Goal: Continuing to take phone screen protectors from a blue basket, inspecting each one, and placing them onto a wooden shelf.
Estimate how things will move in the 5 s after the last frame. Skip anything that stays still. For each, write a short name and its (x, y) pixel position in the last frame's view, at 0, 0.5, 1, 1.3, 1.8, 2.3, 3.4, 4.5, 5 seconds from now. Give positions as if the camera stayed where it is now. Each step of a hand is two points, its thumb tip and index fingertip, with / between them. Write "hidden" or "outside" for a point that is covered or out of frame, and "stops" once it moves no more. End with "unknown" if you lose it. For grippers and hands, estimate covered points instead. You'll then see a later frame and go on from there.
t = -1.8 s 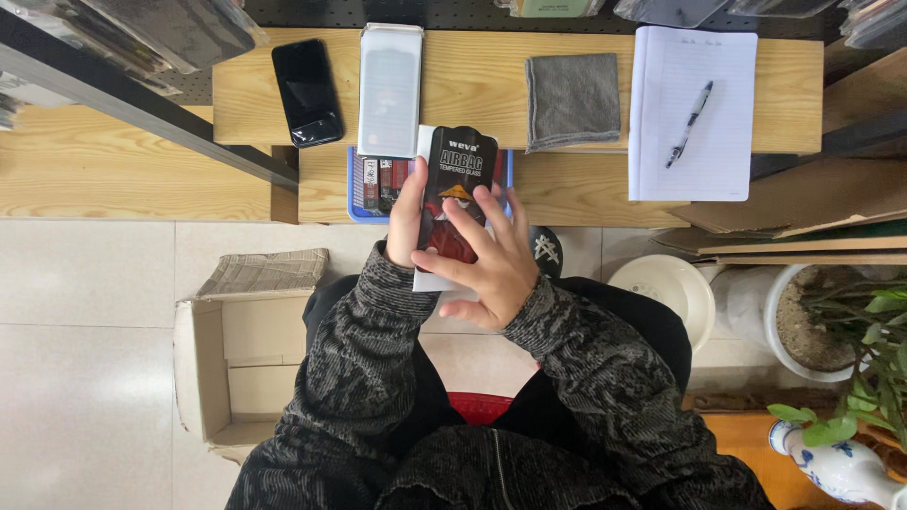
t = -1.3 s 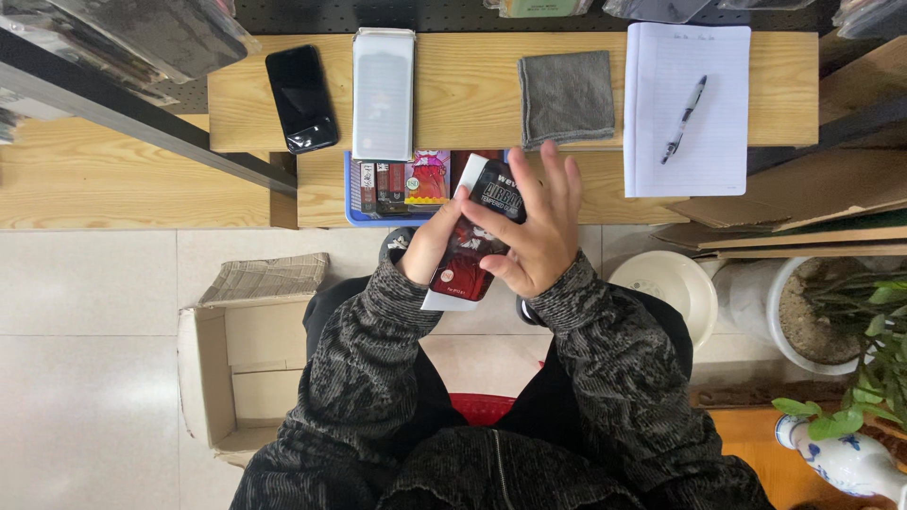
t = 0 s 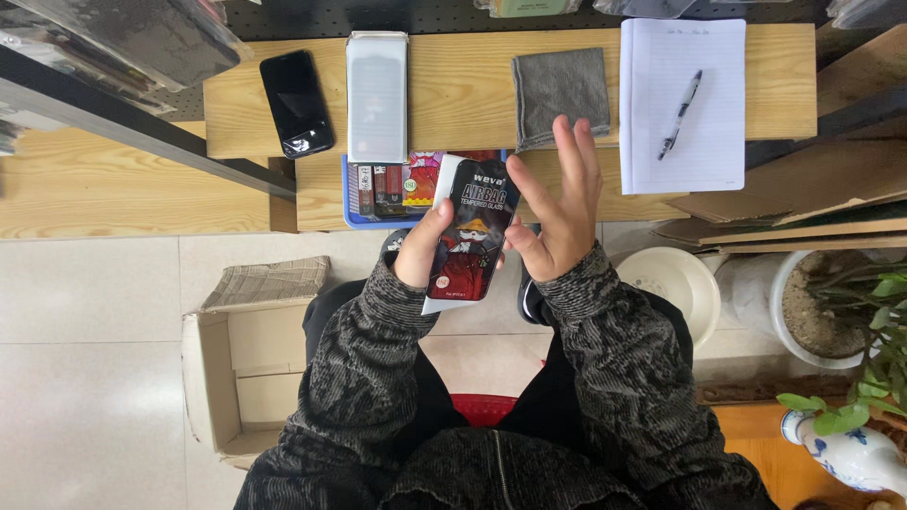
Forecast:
tempered glass screen protector with printed backing: (473, 229) (482, 227) (475, 223) (458, 208) (427, 197) (384, 178) (389, 177) (474, 198) (509, 216)
white translucent sleeve: (453, 234) (461, 232) (460, 228) (447, 219) (419, 205) (382, 188) (388, 195) (454, 205) (483, 224)
left hand: (451, 217)/(492, 202) (450, 215)/(496, 193) (443, 197)/(498, 192) (416, 179)/(471, 161) (378, 176)/(450, 163) (333, 172)/(389, 144) (340, 172)/(385, 138) (469, 199)/(476, 168) (523, 276)/(509, 170)
right hand: (508, 239)/(510, 167) (510, 242)/(524, 155) (507, 242)/(516, 157) (494, 260)/(487, 174) (478, 274)/(458, 200) (475, 302)/(443, 237) (472, 286)/(455, 217) (500, 275)/(468, 220) (544, 237)/(519, 176)

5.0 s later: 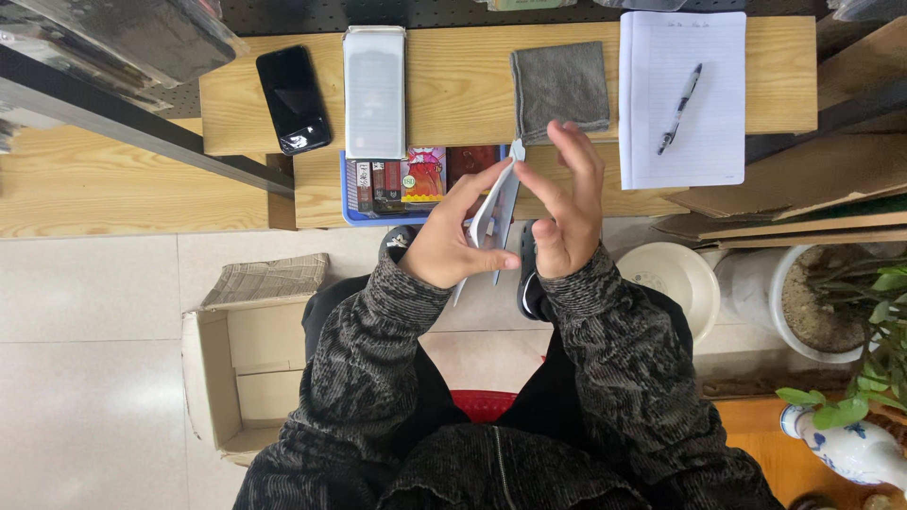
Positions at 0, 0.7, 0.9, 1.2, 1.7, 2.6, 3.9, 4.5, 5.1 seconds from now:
tempered glass screen protector with printed backing: (507, 213) (535, 209) (544, 209) (542, 218) stops
white translucent sleeve: (482, 221) (476, 215) (456, 198) stops
left hand: (521, 273)/(508, 166) (519, 245)/(500, 158) (488, 206)/(463, 153) (493, 211)/(480, 162) (495, 213)/(478, 160) stops
right hand: (543, 233)/(517, 172) (588, 177)/(552, 132) (609, 163)/(549, 129) (607, 172)/(535, 141) (608, 176)/(528, 150) (601, 174)/(523, 152) (600, 166)/(523, 147) (602, 173)/(525, 151) (605, 177)/(524, 154)

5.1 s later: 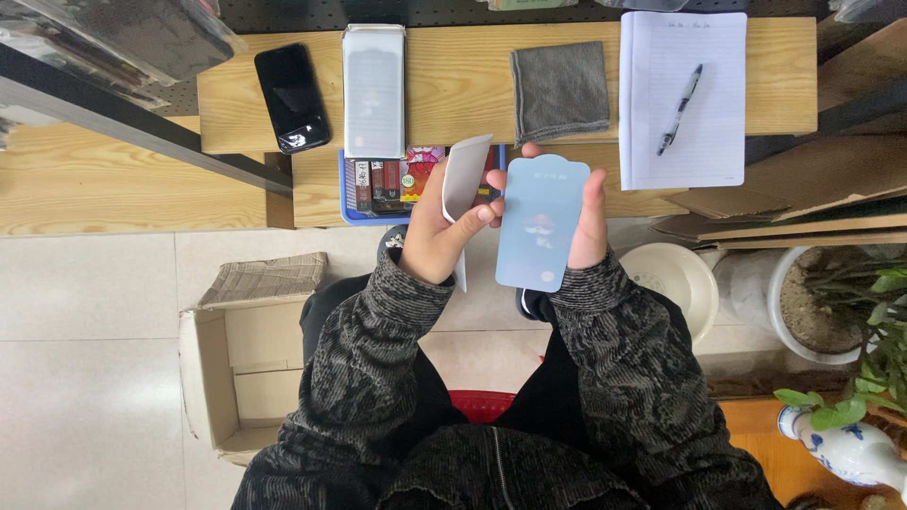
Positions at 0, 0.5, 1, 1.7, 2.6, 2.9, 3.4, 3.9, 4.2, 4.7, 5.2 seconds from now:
tempered glass screen protector with printed backing: (541, 222) (541, 220) (605, 158) (568, 167) hidden hidden hidden hidden hidden hidden hidden
white translucent sleeve: (462, 200) (460, 198) (481, 179) (499, 190) (494, 201) (485, 197) (438, 211) (499, 216) (514, 232) (508, 246) (468, 215)
left hand: (489, 212)/(473, 158) (487, 205)/(471, 154) (472, 196)/(467, 201) (478, 204)/(486, 201) (499, 202)/(489, 205) (484, 192)/(478, 193) (383, 153)/(390, 164) (493, 209)/(482, 216) (519, 216)/(499, 224) (513, 231)/(500, 248) (450, 186)/(461, 182)
right hand: (606, 177)/(524, 154) (600, 181)/(526, 149) (702, 157)/(676, 108) (636, 161)/(642, 127) (512, 195)/(523, 166) (511, 197)/(536, 143) (451, 281)/(459, 298) (481, 219)/(486, 236) (533, 180)/(545, 215) (536, 177)/(534, 210) (496, 202)/(496, 230)

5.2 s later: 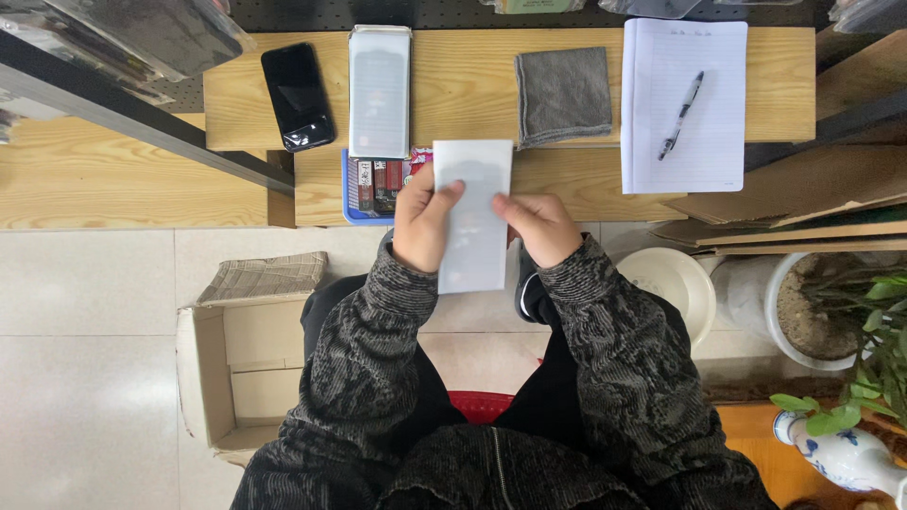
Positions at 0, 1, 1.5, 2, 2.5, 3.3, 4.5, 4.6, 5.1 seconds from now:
white translucent sleeve: (472, 215) (459, 156) (369, 101) (380, 98) (378, 94) (366, 96) (470, 98) (499, 111) (490, 106)
stack of white sleeved screen protectors: (380, 92) (380, 92) (380, 92) (380, 92) (380, 92) (368, 95) (478, 98) (505, 111) (477, 96)
left hand: (455, 186)/(465, 182) (459, 180)/(450, 173) (383, 126)/(362, 106) (378, 124)/(371, 105) (420, 133)/(360, 94) (393, 146)/(348, 101) (483, 169)/(442, 102) (501, 184)/(460, 116) (490, 152)/(449, 76)
right hand: (499, 203)/(498, 231) (488, 219)/(492, 246) (480, 229)/(479, 243) (465, 247)/(463, 251) (461, 252)/(459, 250) (463, 254)/(460, 243) (487, 166)/(495, 143) (489, 152)/(501, 137) (496, 129)/(502, 107)

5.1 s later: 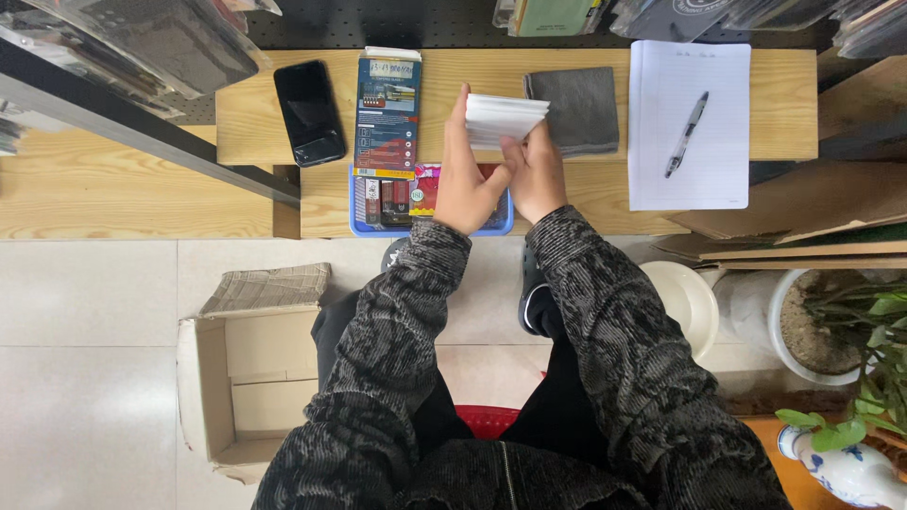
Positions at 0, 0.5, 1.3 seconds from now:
white translucent sleeve: (503, 125) (503, 130) (504, 157)
stack of white sleeved screen protectors: (505, 120) (505, 125) (505, 158)
left hand: (503, 169)/(465, 96) (519, 164)/(462, 98) (482, 156)/(496, 120)
right hand: (508, 146)/(513, 125) (514, 149)/(518, 133) (521, 170)/(518, 156)

